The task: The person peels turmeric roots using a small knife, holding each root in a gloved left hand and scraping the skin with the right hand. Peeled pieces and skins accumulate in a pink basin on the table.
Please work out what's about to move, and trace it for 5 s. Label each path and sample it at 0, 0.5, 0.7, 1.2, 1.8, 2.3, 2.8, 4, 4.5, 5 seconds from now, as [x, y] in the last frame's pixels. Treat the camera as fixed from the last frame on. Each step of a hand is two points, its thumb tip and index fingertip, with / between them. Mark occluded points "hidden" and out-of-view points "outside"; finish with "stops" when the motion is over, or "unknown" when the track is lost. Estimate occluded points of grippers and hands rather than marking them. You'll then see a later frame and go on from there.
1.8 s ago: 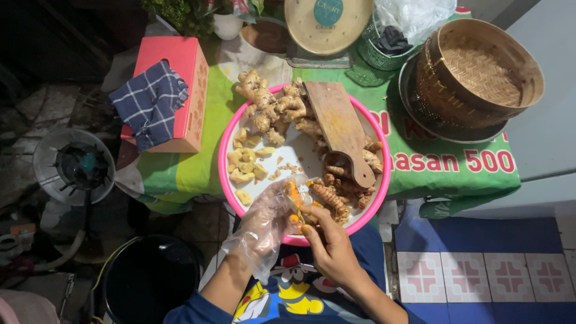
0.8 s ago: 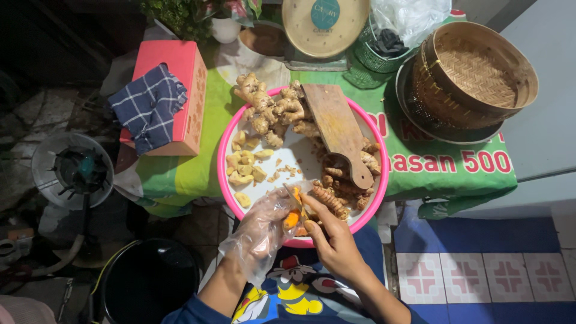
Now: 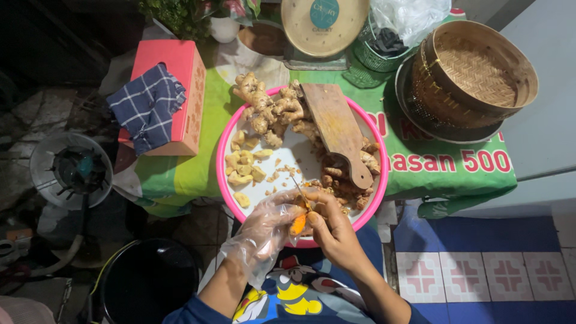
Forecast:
small kitchen knife: [306, 203] [314, 194] [309, 195] [307, 198] [289, 225] [289, 220] [291, 217] [302, 204] [307, 202] [292, 219]
bright orange curved turmeric root: [299, 221] [280, 198] [276, 195] [277, 192] [278, 195] [279, 194] [283, 197] [291, 207] [281, 193] [281, 193]
left hand: [297, 210]/[308, 195] [276, 187]/[286, 177] [268, 186]/[280, 178] [273, 184]/[278, 173] [267, 183]/[278, 176] [269, 184]/[278, 181] [276, 187]/[287, 191] [285, 192]/[294, 188] [271, 186]/[283, 174] [271, 188]/[285, 177]
right hand: [311, 215]/[307, 196] [321, 194]/[311, 198] [317, 203]/[312, 188] [311, 208]/[312, 195] [292, 234]/[286, 202] [295, 231]/[288, 206] [295, 228]/[290, 208] [306, 206]/[298, 199] [311, 217]/[304, 197] [302, 234]/[293, 208]

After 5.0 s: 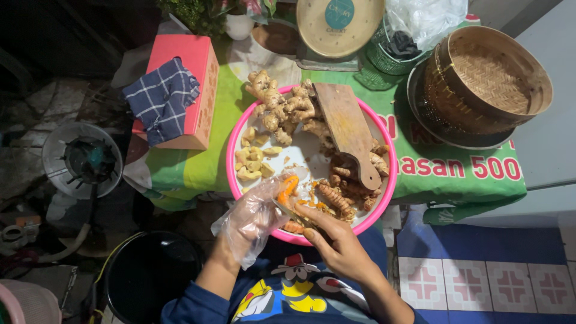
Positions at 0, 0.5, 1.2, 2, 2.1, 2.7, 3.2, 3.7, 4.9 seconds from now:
small kitchen knife: [297, 218] [295, 219] [302, 219] [311, 207] [320, 202] [315, 200] [297, 219] [301, 215] [313, 198]
bright orange curved turmeric root: [287, 191] [290, 194] [295, 200] [296, 199] [294, 196] [289, 194] [288, 191] [287, 189] [292, 187]
left hand: [278, 186]/[291, 175] [282, 190]/[294, 179] [288, 193]/[301, 183] [285, 193]/[303, 178] [285, 185]/[298, 176] [281, 188]/[290, 174] [281, 188]/[292, 171] [282, 192]/[288, 170] [288, 189]/[288, 169]
right hand: [307, 233]/[298, 207] [303, 231]/[298, 209] [307, 225]/[299, 205] [317, 213]/[307, 197] [329, 210]/[319, 194] [321, 212]/[310, 196] [302, 230]/[301, 202] [305, 226]/[304, 205] [318, 209]/[309, 198]

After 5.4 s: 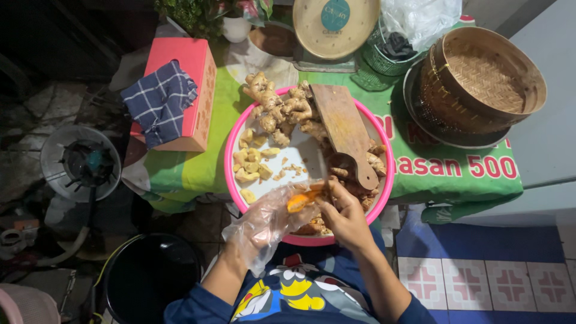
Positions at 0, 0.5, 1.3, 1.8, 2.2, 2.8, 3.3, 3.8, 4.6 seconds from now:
small kitchen knife: [328, 187] [304, 217] [301, 216] [300, 213] [302, 215] [307, 214] [319, 206] [309, 204] [314, 203]
bright orange curved turmeric root: [303, 198] [294, 189] [294, 193] [294, 197] stops
left hand: [288, 190]/[305, 188] [281, 190]/[293, 173] [285, 198]/[300, 179] [283, 197]/[298, 179] stops
right hand: [319, 202]/[312, 188] [310, 231]/[309, 202] [304, 225]/[303, 205] [306, 225]/[300, 202] [308, 227]/[300, 200] [311, 225]/[302, 198] [326, 210]/[318, 193] [310, 216]/[310, 190] [318, 207]/[310, 187]

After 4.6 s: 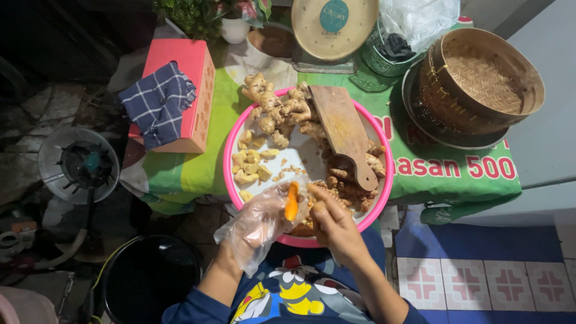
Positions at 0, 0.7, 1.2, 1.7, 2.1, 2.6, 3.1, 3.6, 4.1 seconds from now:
small kitchen knife: [313, 205] [321, 197] [337, 213] [315, 212] [298, 217] [294, 216] [296, 211] [303, 203] [300, 215]
bright orange curved turmeric root: [292, 202] [285, 193] [283, 186] [283, 185] [285, 188] [286, 187] [291, 189] [299, 199] [290, 198]
left hand: [284, 202]/[297, 186] [275, 186]/[284, 173] [275, 191]/[280, 168] [274, 191]/[277, 170] [278, 197]/[280, 169] [276, 194]/[278, 168] [285, 204]/[287, 171] [294, 208]/[301, 178] [280, 204]/[290, 179]
right hand: [317, 209]/[309, 189] [326, 204]/[324, 179] [351, 198]/[333, 188] [312, 224]/[304, 216] [304, 230]/[299, 210] [302, 230]/[299, 204] [302, 221]/[304, 203] [308, 212]/[308, 197] [307, 227]/[302, 203]

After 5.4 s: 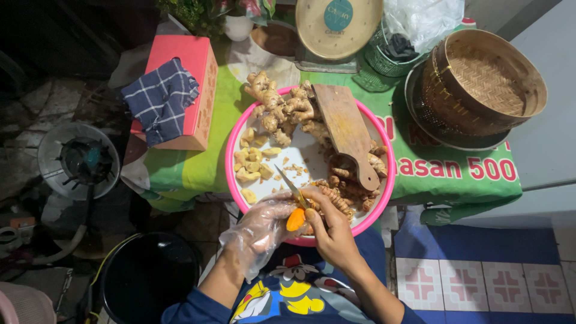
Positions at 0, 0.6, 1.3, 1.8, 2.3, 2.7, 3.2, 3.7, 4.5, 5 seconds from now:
small kitchen knife: [302, 202] [322, 194] [303, 202] [328, 197] [331, 197] [335, 196] [340, 194] [337, 188] [296, 222] [296, 220]
bright orange curved turmeric root: [296, 217] [291, 210] [291, 217] [287, 199] [253, 178] [253, 174] [257, 178] [262, 181] stops
brown-skinned turmeric root: hidden hidden hidden hidden [279, 207] [279, 207] [279, 207] [283, 192] stops
left hand: [293, 206]/[304, 195] [287, 208]/[295, 194] [290, 211]/[296, 195] [278, 194]/[288, 186] [249, 175]/[249, 161] [254, 179]/[256, 167] [264, 190]/[268, 178] [278, 197]/[282, 174] [272, 200]/[289, 173] [278, 200]/[290, 173]
right hand: [309, 212]/[303, 193] [329, 201]/[315, 197] [310, 214]/[306, 196] [337, 201]/[325, 191] [338, 199]/[330, 199] [328, 204]/[324, 194] [331, 202]/[328, 193] [340, 200]/[331, 188] [301, 235]/[297, 207] [302, 234]/[298, 209]

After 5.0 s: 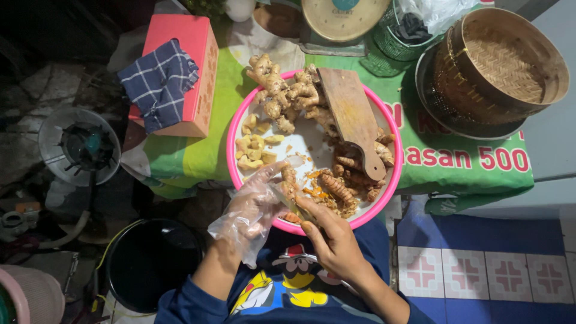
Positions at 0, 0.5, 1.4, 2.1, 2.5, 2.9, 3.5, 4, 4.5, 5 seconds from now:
small kitchen knife: [298, 212] [303, 206] [303, 202] [304, 200] [307, 197] [313, 192] [319, 187] [298, 204] [304, 205] [307, 203]
brown-skinned turmeric root: [289, 182] [298, 186] [300, 193] [299, 201] [301, 202] [304, 205] [285, 178] [288, 177] [291, 177] [294, 182]
left hand: [279, 191]/[292, 163] [289, 191]/[298, 172] [294, 201]/[303, 175] [293, 198]/[300, 177] [295, 200]/[306, 180] [302, 206]/[311, 184] [280, 181]/[285, 159] [279, 187]/[286, 161] [285, 190]/[290, 163] [286, 187]/[290, 165]
right hand: [304, 225]/[300, 200] [306, 216]/[307, 199] [306, 213]/[306, 196] [313, 212]/[308, 188] [315, 210]/[312, 183] [319, 202]/[312, 186] [324, 201]/[320, 180] [305, 219]/[302, 190] [309, 217]/[305, 189] [314, 218]/[308, 193]

